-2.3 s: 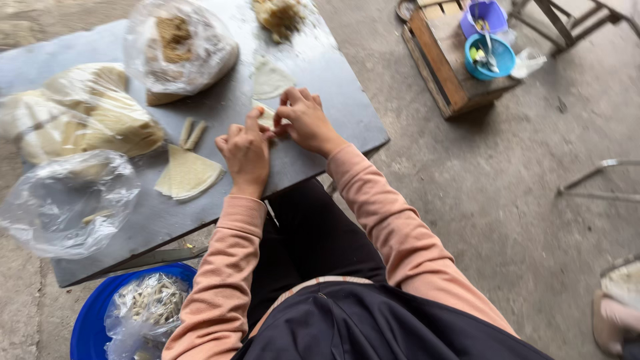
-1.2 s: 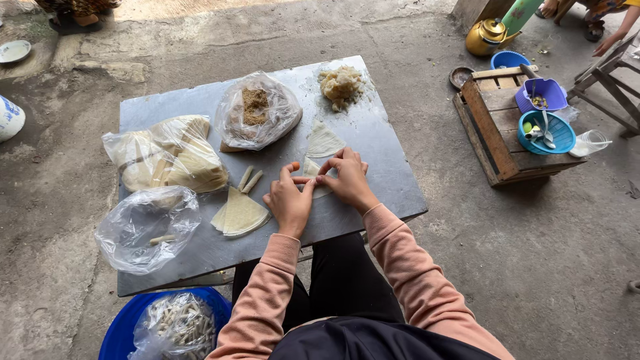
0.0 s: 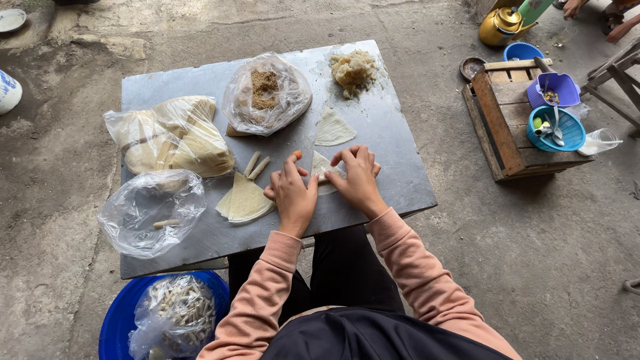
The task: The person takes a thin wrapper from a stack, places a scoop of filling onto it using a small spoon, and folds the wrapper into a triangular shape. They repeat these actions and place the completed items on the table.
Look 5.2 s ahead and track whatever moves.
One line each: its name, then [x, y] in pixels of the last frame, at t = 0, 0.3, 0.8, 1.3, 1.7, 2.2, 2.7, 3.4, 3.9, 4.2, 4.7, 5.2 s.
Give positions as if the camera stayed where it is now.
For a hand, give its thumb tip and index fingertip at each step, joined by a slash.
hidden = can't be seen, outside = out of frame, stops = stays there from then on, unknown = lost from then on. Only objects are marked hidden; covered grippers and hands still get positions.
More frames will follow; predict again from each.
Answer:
thin triangular wrapper: [321, 169] [319, 154] [315, 160] [237, 166] [260, 166] stops
small clear plastic spoon: hidden hidden hidden hidden hidden [282, 94] [276, 97] [299, 109] [331, 193] [329, 200] [323, 139] hidden
left hand: [317, 179]/[299, 156] [306, 160]/[292, 136] [315, 169]/[308, 150] [256, 174]/[226, 153] [312, 195]/[302, 171] [314, 197]/[297, 170] [307, 199]/[302, 173] [304, 203]/[286, 180] [301, 207]/[287, 185] [300, 206]/[286, 184] [294, 207]/[285, 185] [303, 206]/[291, 182]
right hand: [327, 176]/[334, 168] [317, 148]/[328, 141] [323, 168]/[321, 160] [338, 175]/[340, 168] [340, 168]/[345, 159] [287, 92]/[286, 92] [289, 93]/[283, 92] [336, 103]/[326, 103] [355, 187]/[345, 186] [352, 198]/[345, 198] [357, 141]/[343, 137] [285, 123]/[291, 93]

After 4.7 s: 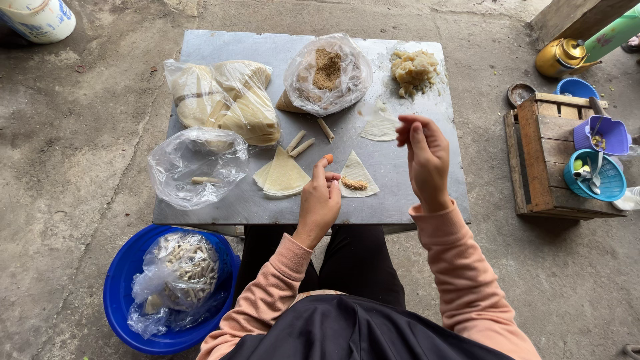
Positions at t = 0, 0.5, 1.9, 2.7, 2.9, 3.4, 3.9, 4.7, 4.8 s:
thin triangular wrapper: [356, 178] [356, 178] [355, 173] [353, 172] [355, 171] [354, 171] [357, 170] [354, 163] [353, 164]
left hand: [333, 182]/[329, 159] [343, 183]/[337, 156] [341, 192]/[352, 169] [350, 181]/[353, 160] [351, 187]/[355, 170] [352, 178]/[345, 158] [356, 176]/[356, 160] [356, 167]/[351, 150] [354, 167]/[349, 149]
right hand: [416, 129]/[403, 121] [346, 95]/[360, 66] [361, 193]/[355, 185] [354, 184]/[362, 178] [360, 184]/[361, 182] [356, 181]/[366, 179] [362, 178]/[365, 176] [362, 170]/[365, 166] [360, 168]/[364, 164]

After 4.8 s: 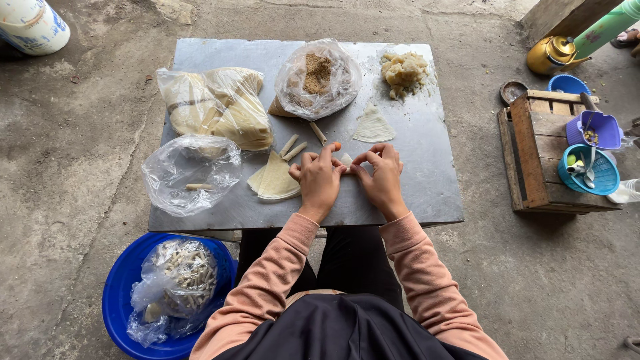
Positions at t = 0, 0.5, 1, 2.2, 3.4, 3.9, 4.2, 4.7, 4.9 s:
thin triangular wrapper: [346, 165] [345, 172] [346, 161] [291, 144] stops
small clear plastic spoon: hidden hidden hidden [326, 73] [384, 122] [388, 129] [395, 105] hidden hidden
left hand: [346, 168]/[341, 150] [346, 177]/[342, 161] [340, 145]/[332, 120] [326, 155]/[319, 134] [348, 137]/[345, 109] [355, 127]/[347, 104] [352, 130]/[349, 103] [364, 134]/[358, 110] [365, 133]/[358, 108]
right hand: [352, 168]/[356, 164] [355, 174]/[355, 171] [349, 134]/[360, 135] [338, 65]/[333, 69] [413, 115]/[402, 117] [418, 119]/[409, 120] [430, 98]/[418, 99] [349, 82]/[353, 58] [397, 113]/[403, 109]

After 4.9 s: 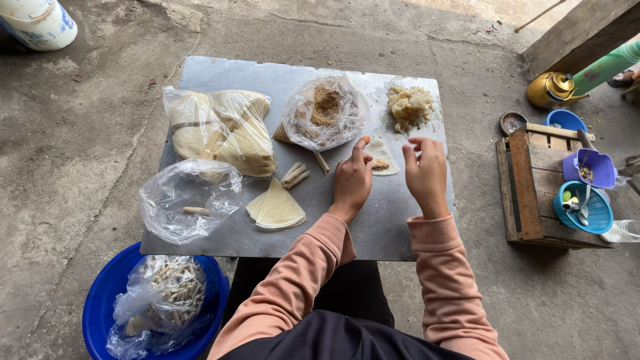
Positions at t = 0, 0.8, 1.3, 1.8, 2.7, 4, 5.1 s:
thin triangular wrapper: [381, 159] [383, 156] [381, 156] [381, 154] [375, 146] [382, 147] [381, 163]
left hand: [371, 162]/[366, 138] [377, 164]/[373, 138] [366, 158]/[376, 143] [370, 157]/[378, 144] [364, 151]/[371, 132] [366, 144]/[379, 126] [366, 160]/[378, 143]
right hand: [405, 146]/[411, 142] [382, 168]/[380, 163] [377, 172]/[376, 163] [377, 168]/[375, 160] [372, 157]/[382, 150] [381, 152]/[384, 150] [380, 170]/[382, 167]

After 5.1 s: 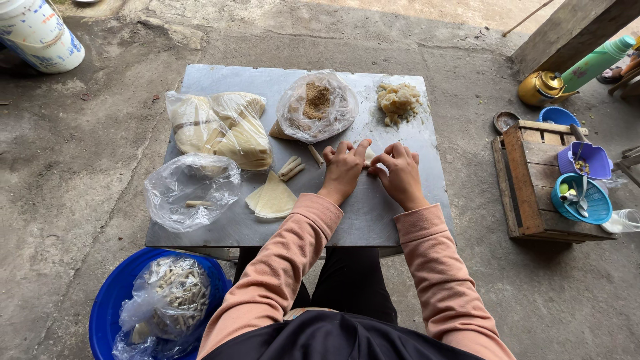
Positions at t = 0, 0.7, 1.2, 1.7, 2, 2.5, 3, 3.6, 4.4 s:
thin triangular wrapper: [369, 158] [367, 165] [365, 166] [364, 160] [361, 158] [322, 166] [294, 169] hidden hidden
left hand: [358, 158]/[368, 141] [355, 163]/[369, 143] [362, 165]/[347, 139] [359, 163]/[358, 142] [357, 158]/[358, 141] [316, 163]/[308, 145] [299, 177]/[277, 150] [299, 169]/[296, 146] [187, 198]/[177, 176]
right hand: [372, 167]/[374, 164] [371, 168]/[373, 161] [369, 163]/[378, 158] [368, 136]/[376, 134] [367, 160]/[369, 151] [325, 174]/[327, 160] [308, 172]/[314, 164] [318, 161]/[322, 151] [194, 189]/[184, 177]

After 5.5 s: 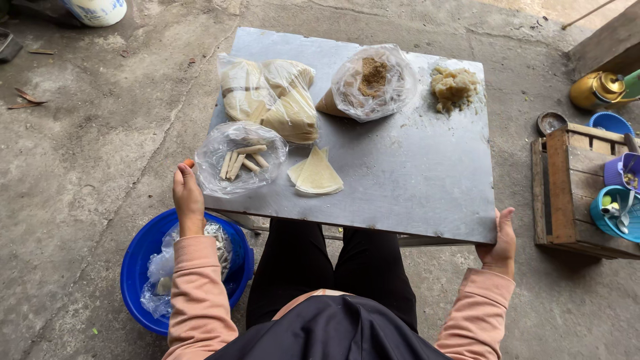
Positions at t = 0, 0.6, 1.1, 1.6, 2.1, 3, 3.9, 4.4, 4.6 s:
left hand: [181, 164]/[192, 160] [183, 168]/[184, 165] [187, 170]/[185, 165] [186, 173]/[184, 170] [184, 171]/[177, 167] [296, 194]/[277, 165] [297, 185]/[284, 161] [298, 184]/[283, 161] [293, 181]/[282, 159]
right hand: [513, 211]/[483, 202] [496, 220]/[482, 217] [494, 212]/[486, 212] [491, 204]/[482, 203] [492, 205]/[481, 203] [327, 190]/[327, 184] [303, 192]/[308, 183] stops

